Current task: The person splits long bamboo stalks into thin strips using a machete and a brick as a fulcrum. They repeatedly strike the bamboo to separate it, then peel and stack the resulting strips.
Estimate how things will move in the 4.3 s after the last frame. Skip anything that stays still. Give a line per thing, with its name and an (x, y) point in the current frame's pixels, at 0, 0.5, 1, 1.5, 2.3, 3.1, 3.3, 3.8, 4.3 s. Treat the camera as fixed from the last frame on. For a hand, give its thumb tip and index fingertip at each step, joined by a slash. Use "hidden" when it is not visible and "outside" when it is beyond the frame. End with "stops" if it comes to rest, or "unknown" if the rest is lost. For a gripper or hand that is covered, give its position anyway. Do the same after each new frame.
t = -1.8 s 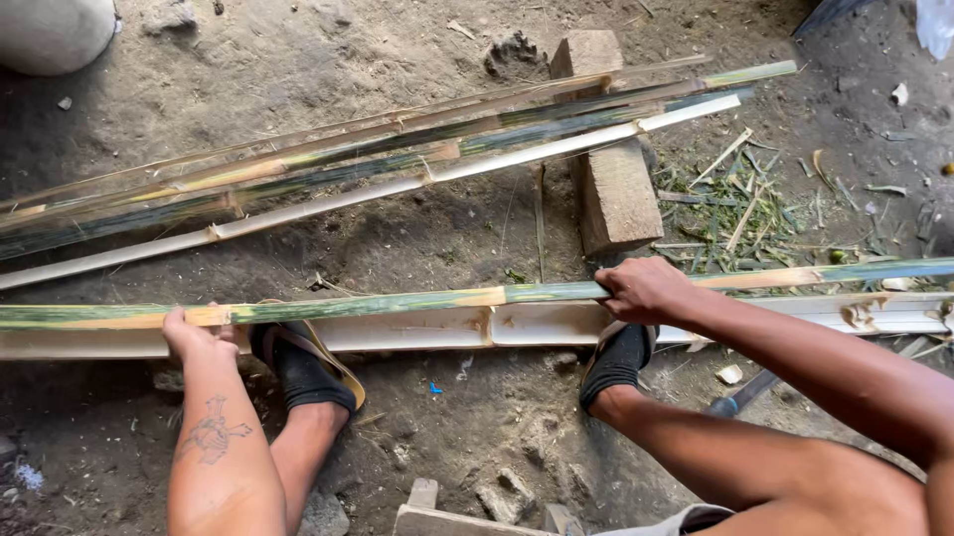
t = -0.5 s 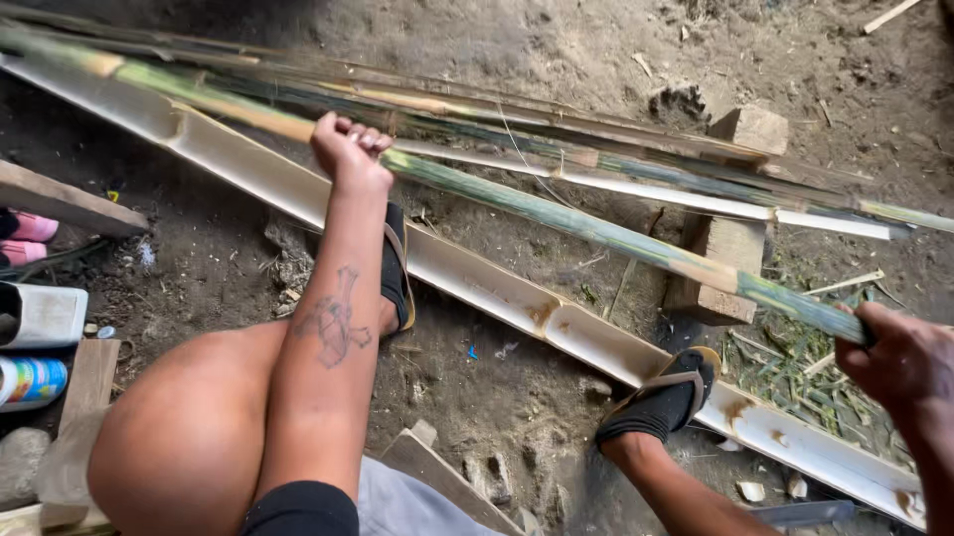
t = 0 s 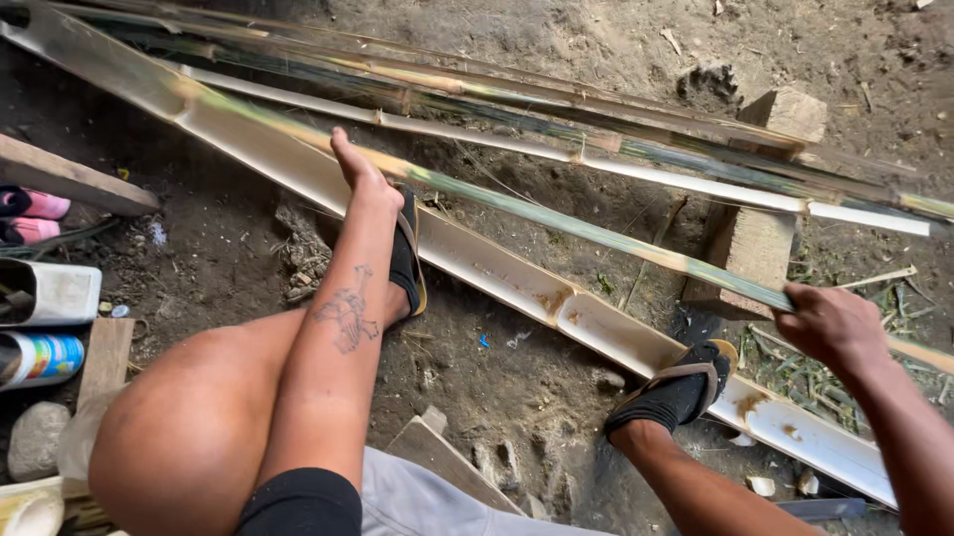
wide split bamboo stalk: (484, 268) (484, 268) (484, 268) (513, 266) (530, 267) (512, 288) (490, 280) stops
long green bamboo strip: (499, 201) (442, 185) (526, 122) stops
long green bamboo strip: hidden hidden hidden hidden hidden (517, 294) (531, 293) (537, 277) (541, 209)
left hand: (339, 124)/(362, 142) (350, 134)/(379, 145) (444, 145)/(455, 154) (594, 299)/(595, 293) (680, 333)/(685, 311) (671, 364)/(677, 351) (673, 352)/(675, 346) (648, 311)/(639, 302) (521, 183)/(485, 195)
right hand: (772, 302)/(791, 313) (568, 245)/(582, 258) (527, 118)/(500, 72) (753, 297)/(737, 290) (793, 391)/(779, 366) (815, 416)/(808, 418) (871, 397)/(860, 404) (708, 379)/(716, 301) (796, 273)/(840, 302)

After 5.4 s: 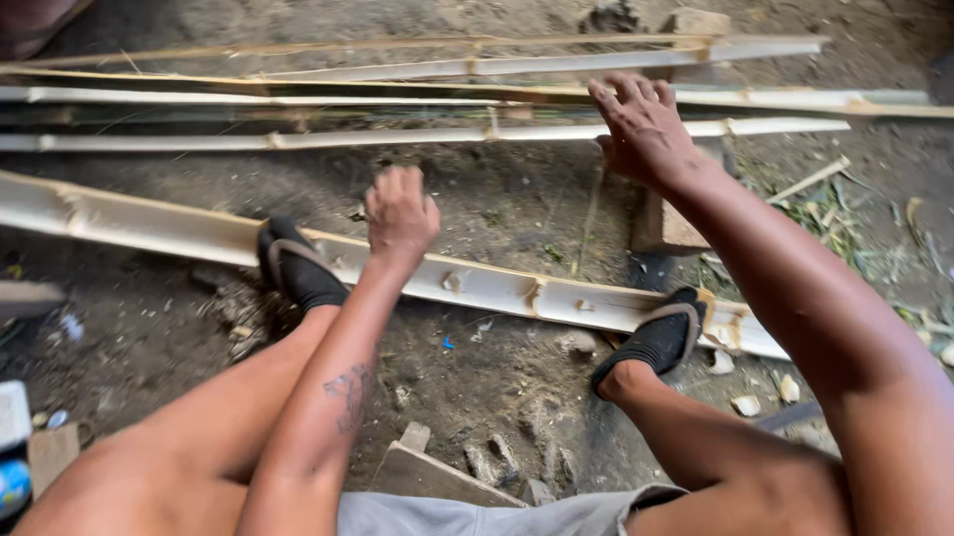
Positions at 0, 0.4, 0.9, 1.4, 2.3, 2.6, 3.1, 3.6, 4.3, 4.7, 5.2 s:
wide split bamboo stalk: (425, 277) (408, 260) (439, 257) (440, 244) (440, 244) (440, 244) (440, 244) (440, 244) (445, 240) (452, 235) (454, 224)
long green bamboo strip: hidden hidden hidden (427, 274) (488, 208) (500, 162) (509, 175) (492, 128) (426, 49) stops
left hand: (425, 205)/(413, 182) (560, 275)/(555, 253) (544, 276)/(553, 272) (553, 273)/(555, 265) (485, 202)/(469, 166) (446, 141)/(399, 131) (498, 142)/(474, 166) (426, 123)/(417, 112) (571, 267)/(569, 242) (556, 266)/(554, 257) (559, 266)/(557, 260)
right hand: (607, 136)/(597, 91) (737, 252)/(721, 239) (730, 308)/(721, 310) (760, 269)/(764, 281) (716, 155)/(745, 187) (760, 125)/(792, 166) (743, 190)/(735, 188) (681, 162)/(692, 151) (738, 268)/(727, 248) (759, 289)/(750, 292) (779, 272)/(773, 273)

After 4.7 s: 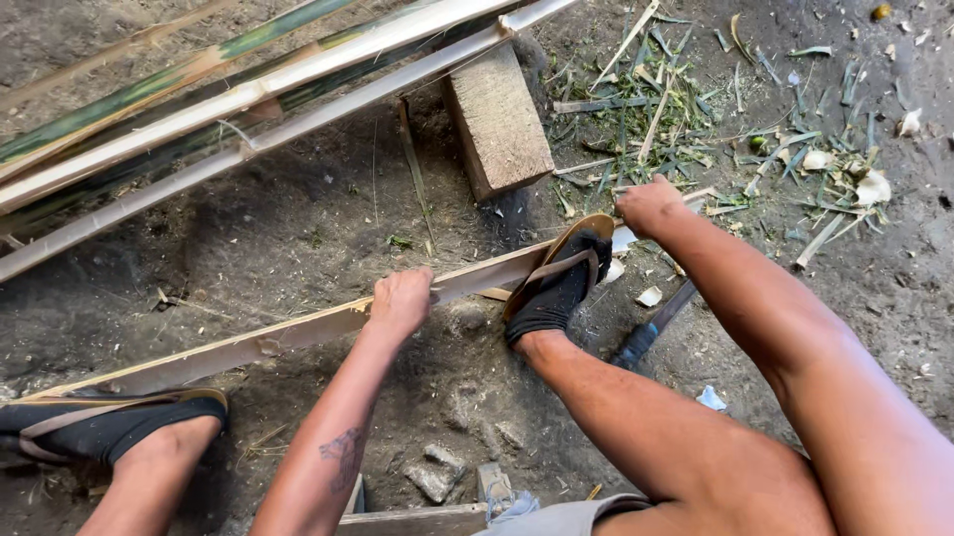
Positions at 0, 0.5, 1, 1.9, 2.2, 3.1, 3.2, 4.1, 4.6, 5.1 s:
wide split bamboo stalk: (283, 335) (263, 343) (263, 343) (263, 343) (263, 343) (263, 343) (263, 343) (318, 283) (488, 214) (625, 203)
long green bamboo strip: hidden (346, 307) (381, 233) (306, 218) (242, 251) (275, 132) (302, 59) stops
left hand: (430, 292)/(424, 283) (435, 288)/(431, 282) (354, 256)/(337, 246) (244, 182)/(251, 230) (350, 172)/(369, 212) (258, 143)/(210, 130) (250, 162)/(173, 90) (454, 231)/(458, 197) (750, 148)/(695, 136) outside
right hand: (642, 215)/(636, 219) (653, 194)/(648, 196) (719, 47)/(724, 51) (437, 171)/(458, 162) (562, 131)/(593, 118) (429, 109)/(408, 60) (444, 112)/(415, 49) (621, 164)/(608, 169) (624, 164)/(623, 160) (673, 198)/(668, 200)

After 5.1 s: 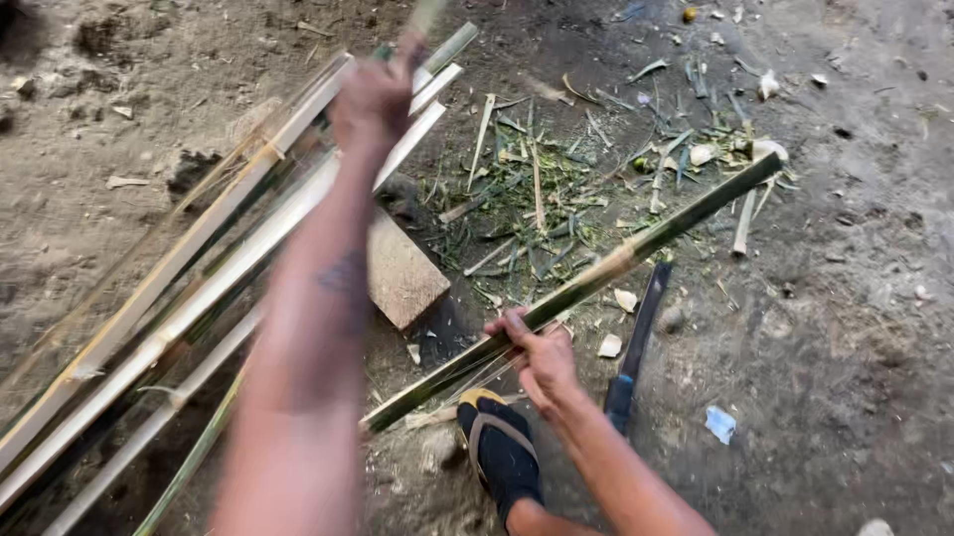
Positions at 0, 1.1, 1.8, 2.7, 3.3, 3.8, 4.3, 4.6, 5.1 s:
wide split bamboo stalk: (425, 389) (359, 392) (400, 420) (305, 401) (359, 351) (209, 450) (318, 361) (139, 426) outside
left hand: (400, 56)/(390, 37) (527, 239)/(496, 248) (454, 148)/(443, 170) (465, 256)/(434, 260) (381, 224)/(369, 240) (388, 287)/(357, 303) (321, 384)/(300, 371) (132, 474)/(98, 466) outside
right hand: (512, 310)/(511, 310) (548, 250)/(517, 245) (568, 272)/(552, 273) (584, 214)/(548, 239) (542, 227)/(518, 235) (471, 265)/(441, 285) (372, 350)/(376, 342) (440, 261)/(383, 182) (215, 315)/(199, 293)

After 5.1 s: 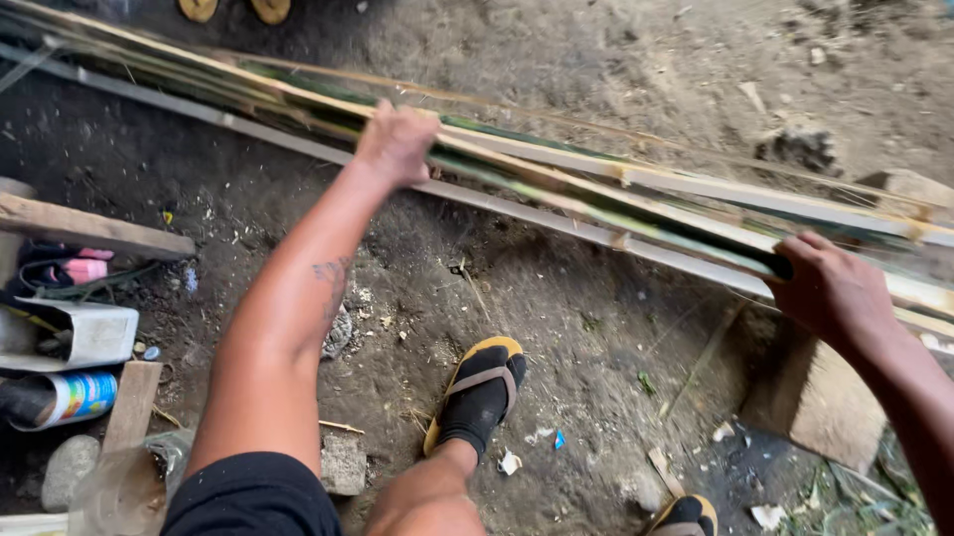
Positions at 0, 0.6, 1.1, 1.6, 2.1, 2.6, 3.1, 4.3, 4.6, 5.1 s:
wide split bamboo stalk: (492, 164) (575, 162) (627, 164) hidden hidden hidden hidden hidden hidden hidden
pile of bamboo strips: (522, 171) (522, 171) (602, 176) (596, 147) (665, 171) stops
pale bamboo strip: hidden hidden hidden hidden (680, 167) (680, 167) (680, 167) (680, 167) (680, 167) (485, 121)
brick-like wooden block: (850, 365) (850, 365) (800, 321) (837, 393) (898, 491) (944, 511) (910, 433) (907, 420) stops
machete: outside outside outside outside outside outside outside (745, 437) (664, 345) (623, 272)
left hand: (414, 158)/(413, 145) (511, 166)/(513, 179) (532, 123)/(538, 134) (568, 118)/(541, 149) (691, 391)/(685, 380) (751, 498)/(742, 478) (731, 490)/(720, 475) (682, 383)/(682, 382) (581, 259)/(585, 255) (520, 173)/(544, 112)
right hand: (761, 273)/(776, 254) (677, 259)/(705, 213) (721, 374)/(815, 354) (748, 518)/(839, 499) outside outside (829, 509)/outside (710, 503)/(711, 512) (646, 410)/(654, 413) (610, 326)/(622, 333)

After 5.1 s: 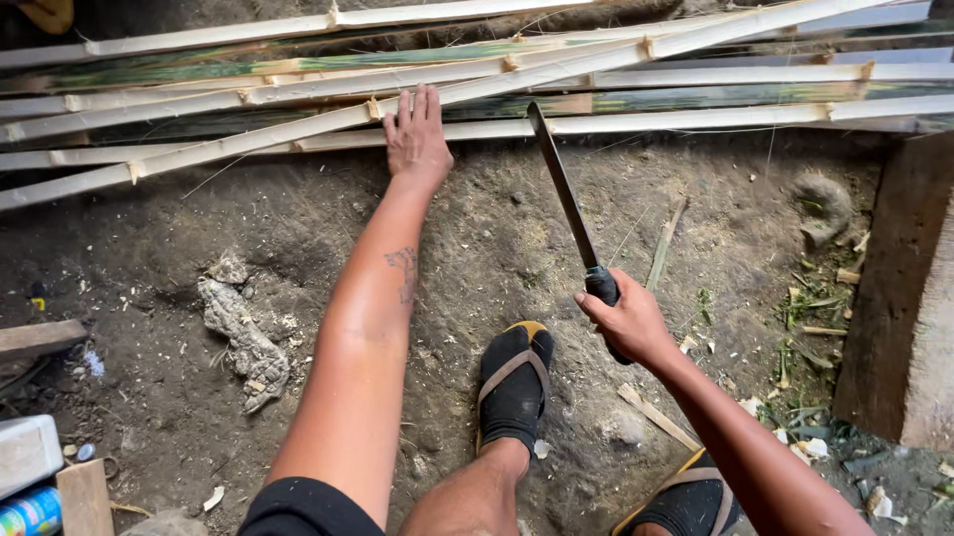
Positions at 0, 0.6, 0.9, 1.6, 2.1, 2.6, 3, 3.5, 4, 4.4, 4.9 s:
pale bamboo strip: (373, 110) (570, 201) (769, 250) (882, 344) (819, 322) (886, 337) (888, 312) (939, 268) (950, 314) outside outside
machete: (575, 223) (742, 258) (883, 322) (940, 381) (942, 400) (939, 409) (853, 357) (822, 351) (835, 347) (848, 331) (750, 333)
left hand: (432, 153)/(428, 77) (561, 209)/(565, 201) (793, 270)/(810, 212) (875, 380)/(929, 294) (697, 312)/(702, 281) (602, 294)/(596, 261) (576, 318)/(566, 309) (637, 298)/(636, 270) (641, 335)/(629, 321) (621, 323)/(611, 308) (601, 319)/(592, 307)
right hand: (577, 295)/(593, 295) (687, 343)/(708, 339) (769, 383)/(793, 385) (814, 423)/(846, 425) (820, 441)/(850, 448) (837, 456)/(861, 467) (781, 418)/(800, 429) (789, 431)/(831, 427) (800, 424)/(832, 424) (773, 416)/(789, 431) (744, 414)/(773, 418)

